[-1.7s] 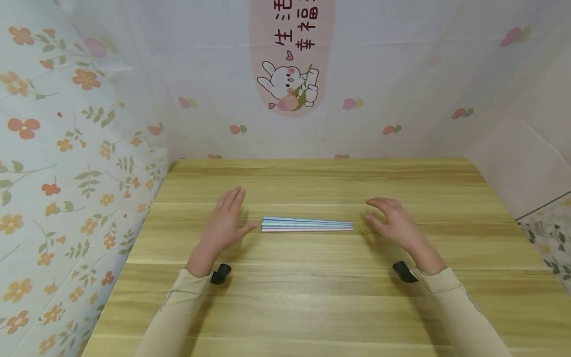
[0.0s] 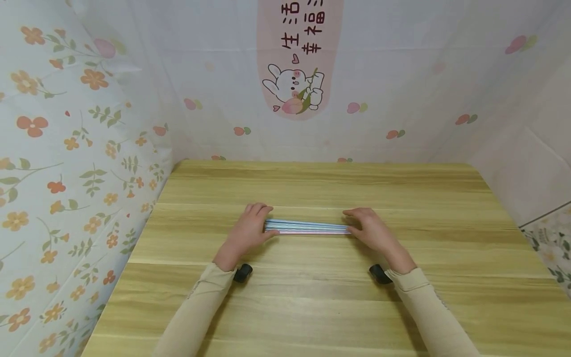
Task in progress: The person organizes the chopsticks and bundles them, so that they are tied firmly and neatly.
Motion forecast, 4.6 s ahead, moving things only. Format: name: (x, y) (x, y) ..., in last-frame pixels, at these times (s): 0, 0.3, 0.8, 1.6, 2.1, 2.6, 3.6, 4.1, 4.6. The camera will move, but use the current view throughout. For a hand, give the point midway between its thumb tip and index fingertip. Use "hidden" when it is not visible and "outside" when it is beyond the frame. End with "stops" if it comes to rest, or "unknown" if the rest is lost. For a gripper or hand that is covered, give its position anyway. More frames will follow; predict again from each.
left hand: (278, 222) (281, 223) (282, 226) (280, 229) (280, 231) (281, 231) (282, 233) (282, 235) (284, 231)
right hand: (349, 221) (347, 224) (346, 227) (347, 231) stops

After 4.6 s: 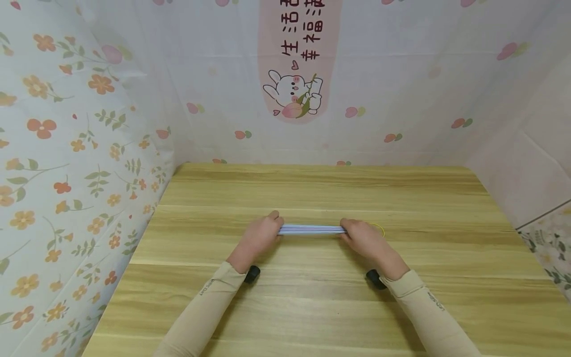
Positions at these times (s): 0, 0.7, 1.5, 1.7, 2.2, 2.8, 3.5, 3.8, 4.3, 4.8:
right hand: (345, 236) (345, 236) (341, 231) (337, 229) (341, 214) (337, 217) (339, 216) (336, 218) (339, 214) (341, 203)

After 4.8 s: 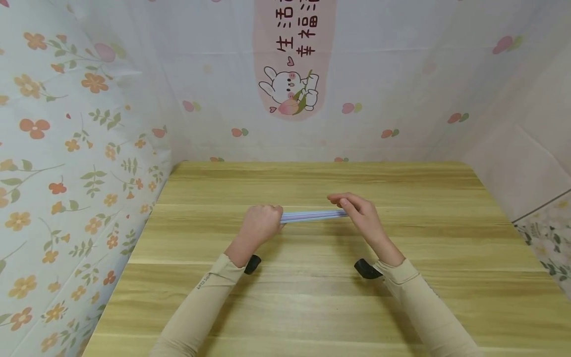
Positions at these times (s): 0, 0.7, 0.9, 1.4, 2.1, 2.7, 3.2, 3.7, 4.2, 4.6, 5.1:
yellow rubber band: (372, 228) (372, 228) (372, 228) (372, 228) (372, 228) (370, 226) (368, 227) (365, 225) (367, 220) (368, 217) (367, 207)
left hand: (281, 223) (279, 219) (279, 217) (278, 216) stops
right hand: (339, 199) (344, 199) (356, 197) (373, 210) (379, 227) (376, 235) (377, 233) (372, 232) (373, 221) (372, 218) (372, 209)

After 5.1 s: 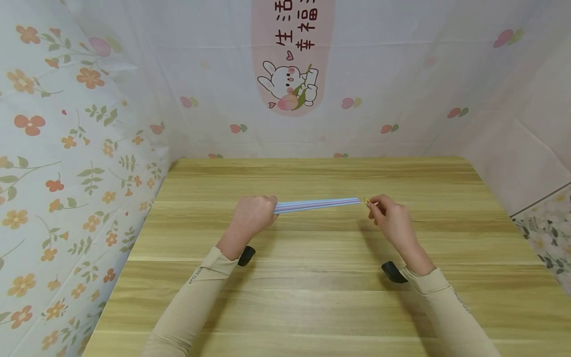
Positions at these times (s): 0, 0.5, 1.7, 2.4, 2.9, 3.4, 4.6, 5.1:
bunch of pastel blue and purple chopsticks: (309, 205) (310, 205) (310, 200) (313, 201) (306, 200) (306, 193) (312, 203) (310, 199)
yellow rubber band: (368, 203) (363, 198) (344, 201) (348, 204) (344, 212) (349, 205) (348, 197) (348, 198)
left hand: (274, 213) (275, 211) (275, 208) (276, 207) (272, 205) (268, 201) stops
right hand: (372, 205) (368, 199) (347, 213) (355, 211) (345, 228) (357, 201) stops

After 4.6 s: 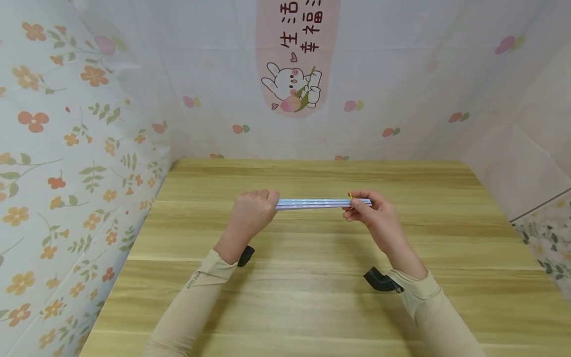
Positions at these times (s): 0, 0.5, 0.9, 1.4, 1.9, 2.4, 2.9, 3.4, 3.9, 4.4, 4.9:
yellow rubber band: (351, 199) (351, 200) (346, 201) (348, 206) (350, 212) (352, 218) (357, 210) (356, 203) (352, 202) (352, 209) (352, 203)
right hand: (354, 199) (355, 203) (362, 204) (359, 217) unknown

